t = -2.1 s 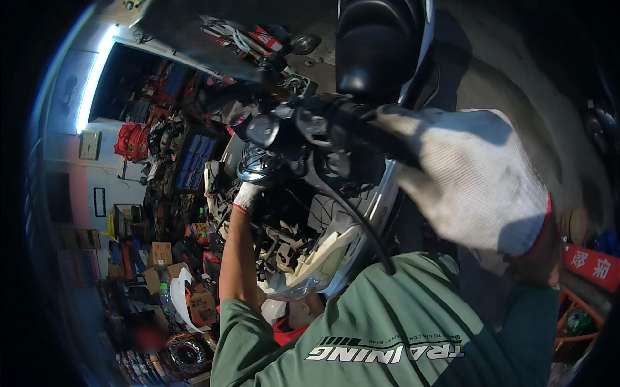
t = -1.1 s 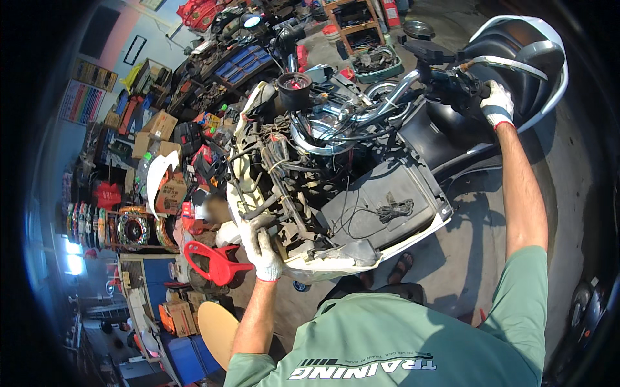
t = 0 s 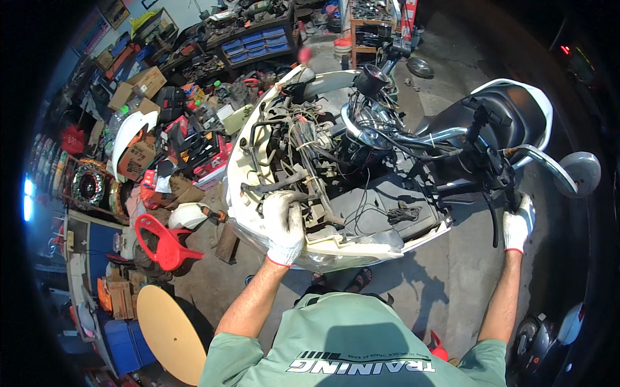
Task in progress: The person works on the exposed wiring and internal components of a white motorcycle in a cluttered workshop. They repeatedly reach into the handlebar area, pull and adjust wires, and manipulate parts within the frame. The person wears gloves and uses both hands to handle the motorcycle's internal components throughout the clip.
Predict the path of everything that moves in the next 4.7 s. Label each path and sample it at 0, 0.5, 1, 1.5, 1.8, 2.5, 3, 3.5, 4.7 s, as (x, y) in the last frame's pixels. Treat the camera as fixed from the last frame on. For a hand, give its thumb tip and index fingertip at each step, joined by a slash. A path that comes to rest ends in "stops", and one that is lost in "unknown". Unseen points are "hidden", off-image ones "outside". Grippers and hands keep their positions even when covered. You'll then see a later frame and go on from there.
left hand: (294, 206)/(299, 198) (305, 206)/(307, 198) (235, 227)/(237, 219) (280, 295)/(282, 294) (248, 255)/(250, 251) (355, 156)/(346, 124) (360, 148)/(356, 141) (355, 149)/(351, 142) (338, 140)/(340, 132)
right hand: (512, 210)/(520, 193) (514, 208)/(528, 194) (448, 262)/(449, 255) (396, 315)/(396, 316) (434, 290)/(432, 286) (367, 158)/(363, 169) (360, 153)/(360, 166) (360, 157)/(363, 169) (366, 153)/(365, 154)

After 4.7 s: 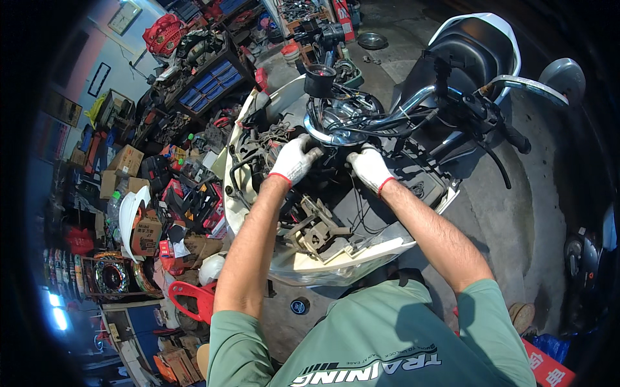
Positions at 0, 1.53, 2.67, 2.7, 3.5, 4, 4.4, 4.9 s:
chrome motorcycle handlebar with mirrors and gauge: (366, 126) (366, 126) (349, 101) (345, 101) (347, 73) (347, 111) (370, 123) (372, 125)
left hand: (315, 151)/(314, 142) (335, 144)/(333, 130) (288, 104)/(282, 101) (283, 105)/(277, 102) (289, 93)/(282, 90) (291, 100)/(289, 102) (318, 108)/(306, 118) (326, 112)/(320, 130)
right hand: (346, 152)/(347, 152) (353, 161)/(349, 151) (405, 202)/(402, 194) (404, 203)/(401, 194) (422, 201)/(429, 197) (421, 202)/(422, 188) (419, 199)/(414, 190) (369, 168)/(360, 165)

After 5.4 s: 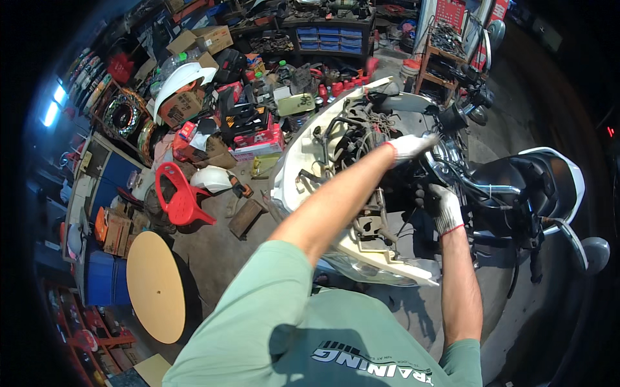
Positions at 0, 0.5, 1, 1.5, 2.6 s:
left hand: (435, 138)/(425, 148) (427, 166)/(430, 167) (422, 172)/(422, 169) (413, 143)/(412, 140) (222, 204)/(222, 200)
right hand: (431, 182)/(423, 181) (425, 176)/(418, 181) (423, 175)/(415, 179) (416, 189)/(409, 192) (419, 226)/(413, 226)

